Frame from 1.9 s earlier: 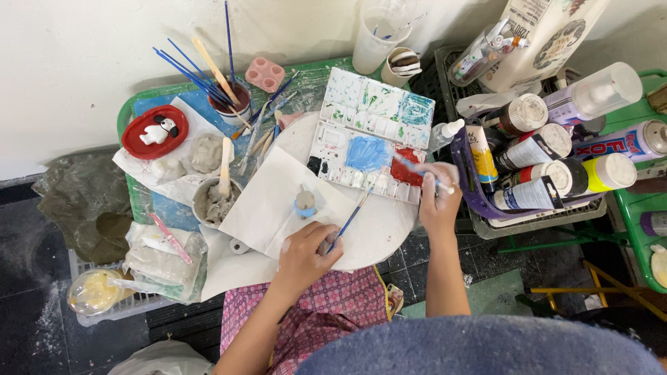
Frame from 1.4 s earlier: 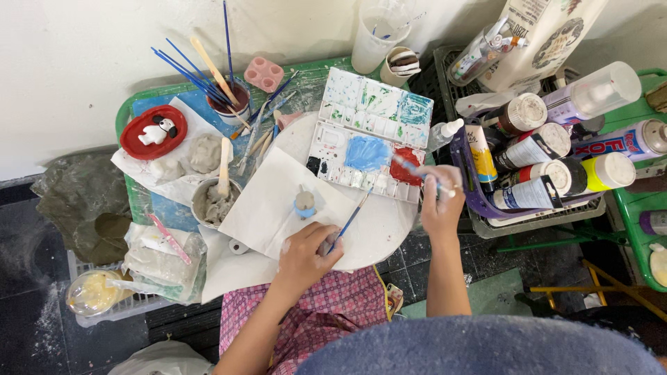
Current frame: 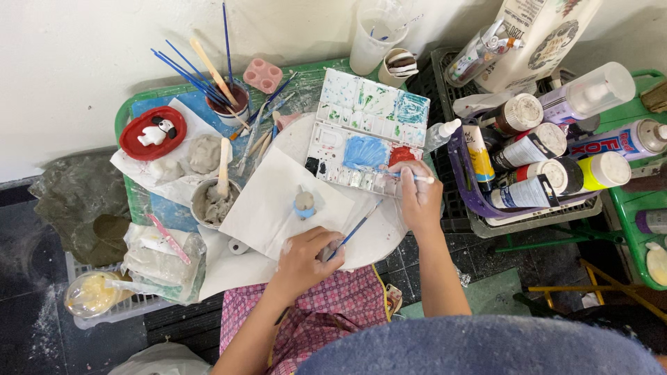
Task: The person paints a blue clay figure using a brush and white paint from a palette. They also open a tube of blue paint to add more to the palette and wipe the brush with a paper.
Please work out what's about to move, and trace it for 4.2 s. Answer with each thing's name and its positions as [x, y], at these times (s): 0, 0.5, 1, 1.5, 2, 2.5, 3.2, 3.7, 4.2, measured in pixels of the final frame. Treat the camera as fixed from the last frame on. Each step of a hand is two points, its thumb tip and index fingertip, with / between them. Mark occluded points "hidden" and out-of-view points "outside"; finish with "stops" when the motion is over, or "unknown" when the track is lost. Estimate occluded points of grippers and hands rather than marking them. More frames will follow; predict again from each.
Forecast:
paint-smeared light blue and white brush: [401, 175] [412, 156] [401, 180] [404, 173] [412, 173] [414, 173] [411, 158] [407, 155] [402, 154]
right hand: [406, 169]/[395, 169] [429, 165]/[430, 160] [398, 179]/[401, 174] [399, 172]/[401, 167] [411, 171]/[410, 166] [413, 173]/[412, 167] [408, 155]/[411, 152] [404, 159]/[401, 154] [402, 159]/[399, 153]

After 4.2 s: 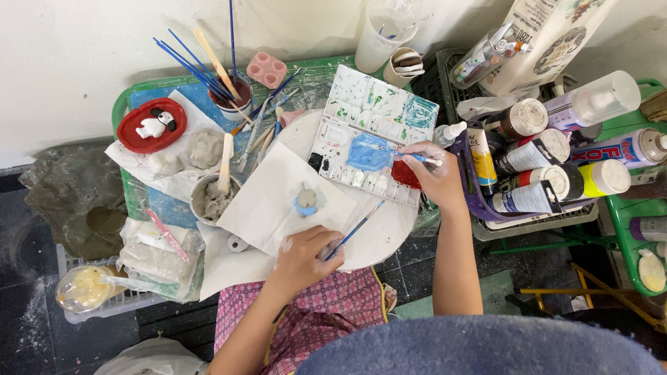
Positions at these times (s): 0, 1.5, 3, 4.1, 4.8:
paint-smeared light blue and white brush: [406, 154] [416, 175] [412, 174] [410, 175] [400, 186]
right hand: [406, 159]/[403, 153] [415, 177]/[412, 169] [412, 174]/[409, 169] [413, 178]/[411, 173] [398, 189]/[396, 180]

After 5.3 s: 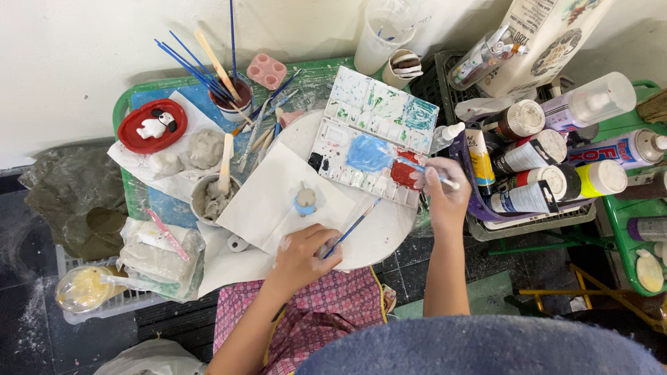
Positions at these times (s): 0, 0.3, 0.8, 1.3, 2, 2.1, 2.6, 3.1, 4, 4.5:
paint-smeared light blue and white brush: [422, 170] [410, 183] [422, 179] [409, 191] [396, 179] [399, 175] [398, 181] [410, 185] [418, 179] [411, 191]
right hand: [428, 170]/[427, 164] [413, 189]/[417, 185] [427, 186]/[434, 183] [413, 193]/[415, 189] [402, 178]/[401, 176] [404, 171]/[400, 171] [401, 188]/[403, 182] [411, 188]/[412, 180] [429, 182]/[426, 177] [421, 193]/[415, 189]

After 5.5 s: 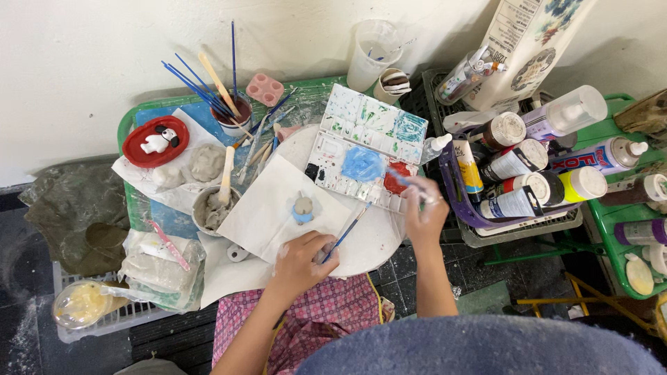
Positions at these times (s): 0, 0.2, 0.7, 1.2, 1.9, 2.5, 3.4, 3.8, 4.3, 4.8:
paint-smeared light blue and white brush: [407, 182] [409, 189] [413, 188] [414, 185] [405, 189] [391, 193] [384, 191] [366, 189] stops
left hand: [335, 251]/[333, 240] [336, 251]/[333, 240] [336, 251]/[333, 240] [333, 241]/[330, 231] [337, 238]/[332, 228] [335, 235]/[331, 227] [335, 235]/[331, 224] [337, 236]/[333, 224] [337, 238]/[333, 225] [327, 233]/[331, 222]
right hand: [412, 186]/[409, 179] [416, 192]/[412, 185] [425, 186]/[418, 185] [421, 186]/[413, 179] [410, 190]/[407, 182] [392, 192]/[391, 185] [388, 192]/[384, 183] [353, 213]/[360, 195] [351, 229]/[361, 214] [370, 218]/[370, 211]

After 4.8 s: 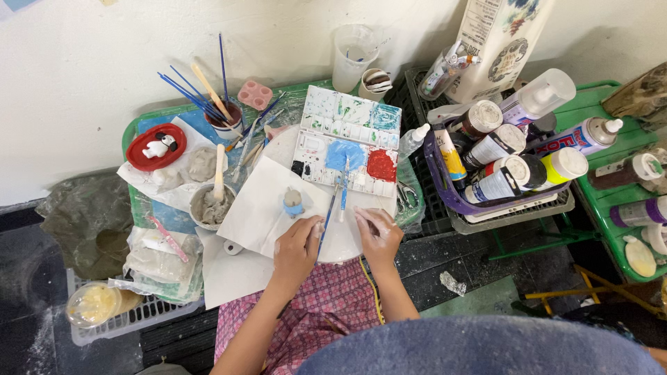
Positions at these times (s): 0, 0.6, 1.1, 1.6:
left hand: [317, 230]/[321, 219] [381, 259]/[376, 209] [365, 226]/[369, 193] [366, 253]/[372, 246]
right hand: [360, 215]/[360, 208] [396, 231]/[361, 193] [387, 223]/[349, 211] [382, 237]/[380, 250]

